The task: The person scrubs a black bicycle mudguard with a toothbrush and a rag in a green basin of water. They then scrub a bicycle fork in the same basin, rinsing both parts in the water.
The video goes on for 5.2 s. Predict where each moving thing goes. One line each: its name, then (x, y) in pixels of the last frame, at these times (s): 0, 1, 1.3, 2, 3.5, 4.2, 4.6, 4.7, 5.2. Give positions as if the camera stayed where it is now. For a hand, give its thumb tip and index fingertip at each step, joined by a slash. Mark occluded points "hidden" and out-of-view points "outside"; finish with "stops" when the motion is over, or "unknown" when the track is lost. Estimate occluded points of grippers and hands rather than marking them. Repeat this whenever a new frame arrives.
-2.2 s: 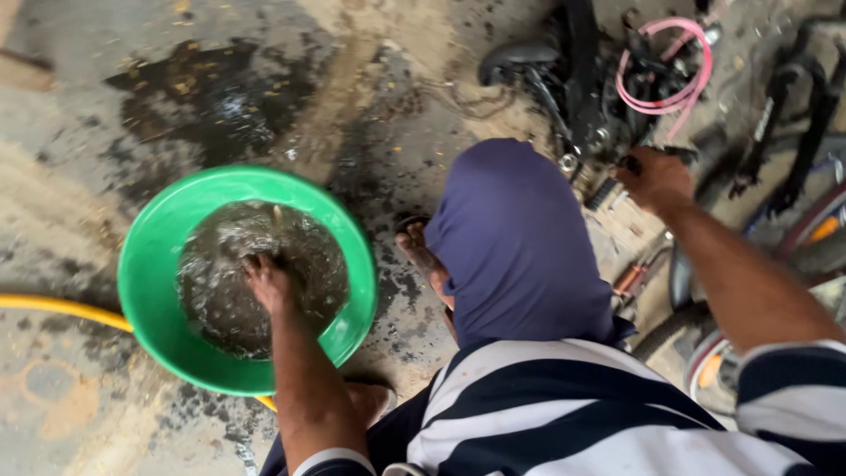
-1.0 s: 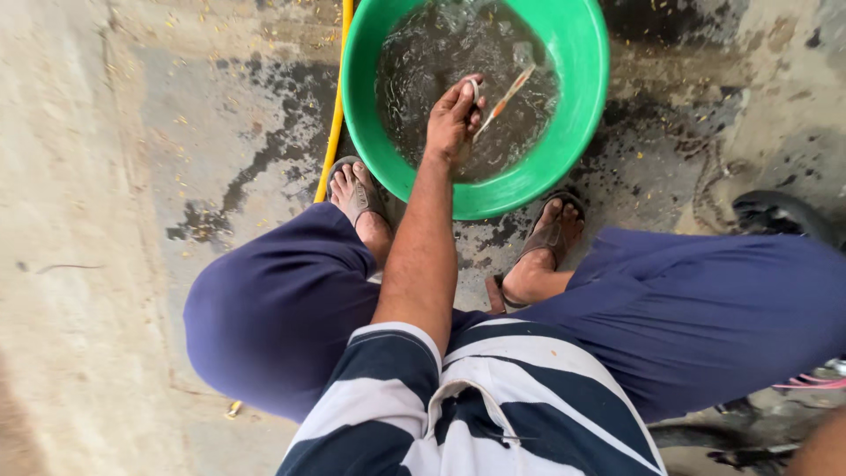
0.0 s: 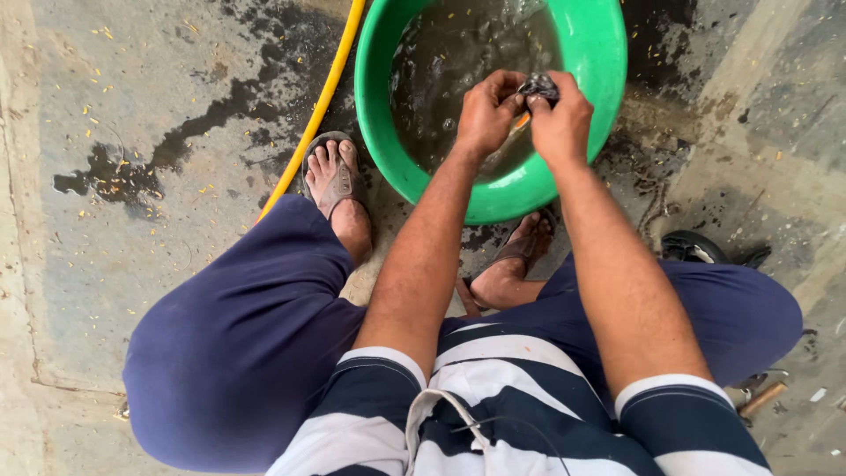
left hand: (523, 93)/(530, 73) (448, 111)/(453, 93) (422, 103)/(417, 77) (472, 127)/(485, 112) (538, 50)/(575, 54) (457, 63)/(468, 94) (496, 97)/(479, 116) (494, 102)/(477, 116) outside/(410, 4)
right hand: (529, 90)/(542, 62) (468, 116)/(476, 104) (443, 140)/(447, 141) (485, 165)/(484, 154) (528, 107)/(539, 90) (618, 76)/(654, 54) (713, 280)/(723, 282) (666, 330)/(666, 336) (618, 421)/(619, 452)

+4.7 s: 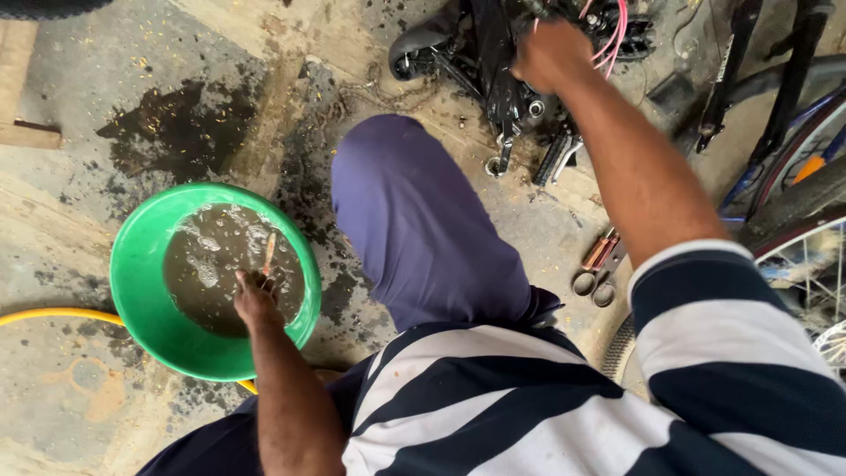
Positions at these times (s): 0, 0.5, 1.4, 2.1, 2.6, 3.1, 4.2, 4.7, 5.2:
black bicycle fork: (764, 73) (764, 73) hidden hidden (657, 125) (634, 143) (630, 139) (477, 142) outside
left hand: (232, 267)/(257, 267) (144, 333)/(155, 332) (122, 314)/(125, 317) (126, 268)/(115, 262) (163, 241)/(167, 240) (171, 262)/(173, 260) (181, 440)/(168, 441) (102, 263)/(78, 246) outside
right hand: (516, 68)/(531, 61) (691, 102)/(749, 107) unknown

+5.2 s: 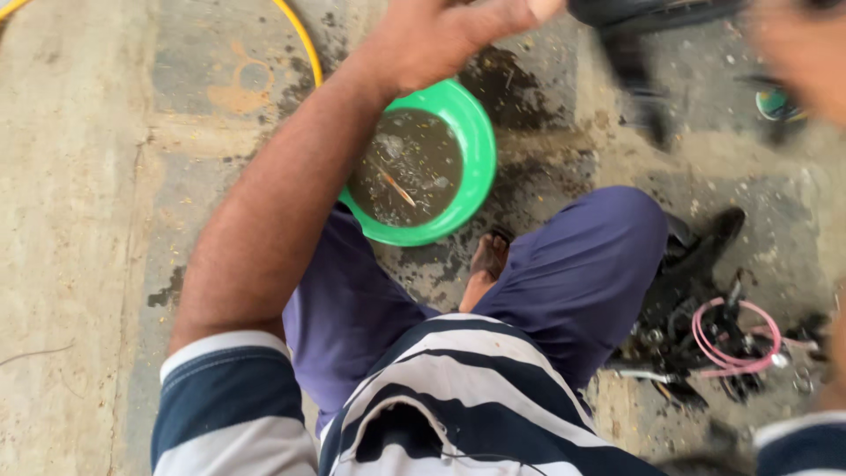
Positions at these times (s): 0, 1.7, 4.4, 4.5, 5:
black bicycle fork: (654, 26) (347, 117) hidden (341, 93) (351, 80)
dark wet rag: hidden (426, 151) (405, 159) (400, 150) (425, 196)
left hand: (536, 14)/outside (293, 78)/(291, 86) unknown
right hand: (703, 53)/(750, 21) (417, 150)/(419, 136) (398, 147)/(405, 141) (399, 141)/(407, 136) (417, 194)/(418, 182)

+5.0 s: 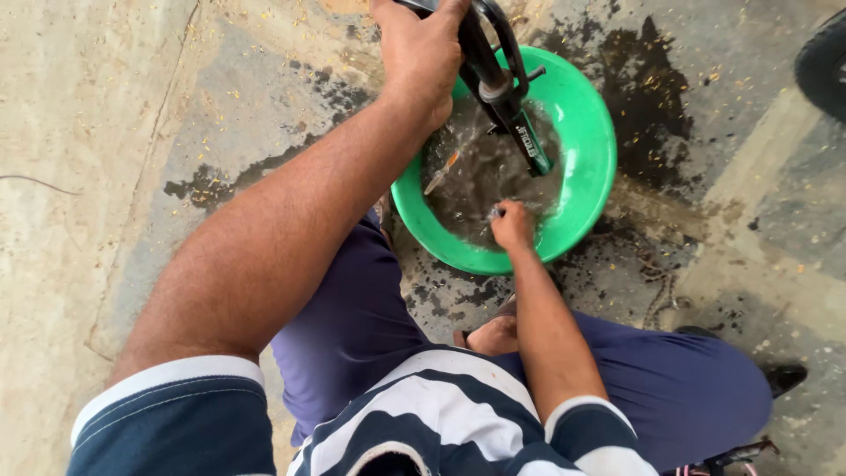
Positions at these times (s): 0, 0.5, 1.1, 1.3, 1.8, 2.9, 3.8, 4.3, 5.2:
black bicycle fork: (492, 77) (500, 75) (473, 105) (463, 115) (482, 118) (480, 150) (480, 153) (483, 148) (480, 138)
dark wet rag: (497, 212) (532, 136) (490, 152) (481, 182) (481, 176) hidden hidden hidden (497, 187)
right hand: (490, 206)/(497, 192) (513, 122)/(535, 112) (458, 155)/(487, 140) (470, 192)/(492, 167) (482, 189)/(481, 169) (484, 189)/(500, 173) (485, 183)/(495, 174) (483, 193)/(490, 178) (486, 200)/(500, 184)

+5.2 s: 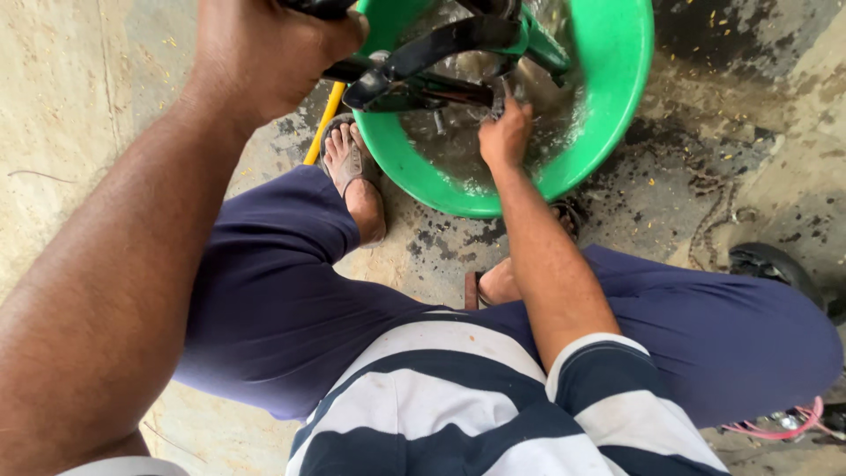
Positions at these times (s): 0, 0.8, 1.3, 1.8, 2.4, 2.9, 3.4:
black bicycle fork: (423, 56) (343, 42) outside (258, 30) outside outside (320, 13)
dark wet rag: (501, 95) (504, 88) (545, 71) (516, 55) (484, 47) (448, 39) hidden
left hand: (360, 22)/(337, 10) (236, 51)/outside outside outside outside outside outside
right hand: (488, 114)/(505, 90) (508, 58)/(512, 48) outside (533, 13)/(519, 18) (525, 108)/(518, 98) (463, 48)/(453, 10) (490, 47)/(480, 28)

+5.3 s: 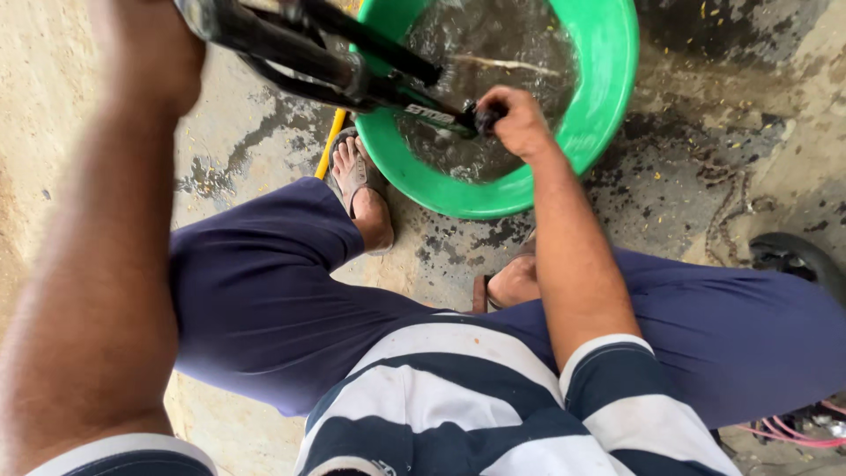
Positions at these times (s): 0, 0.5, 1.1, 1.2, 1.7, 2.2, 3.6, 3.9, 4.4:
black bicycle fork: (324, 59) (316, 96) (308, 47) (312, 38) (374, 79) (388, 87) (438, 28) stops
dark wet rag: (486, 118) (476, 124) (509, 111) (503, 90) hidden hidden (490, 93) (502, 88) (487, 94)
left hand: outside (255, 22)/(247, 5) (302, 55)/outside (284, 58)/outside (334, 142)/(339, 76) (354, 155)/(354, 94) (439, 67)/(426, 5) (436, 70)/(432, 4) (447, 80)/(446, 8)
right hand: (491, 126)/(477, 111) (482, 133)/(477, 114) (507, 116)/(515, 94) (495, 101)/(507, 79) (469, 84)/(471, 71) (474, 92)/(488, 90) (477, 114)/(495, 77) (494, 87)/(499, 67) (476, 94)/(486, 71)

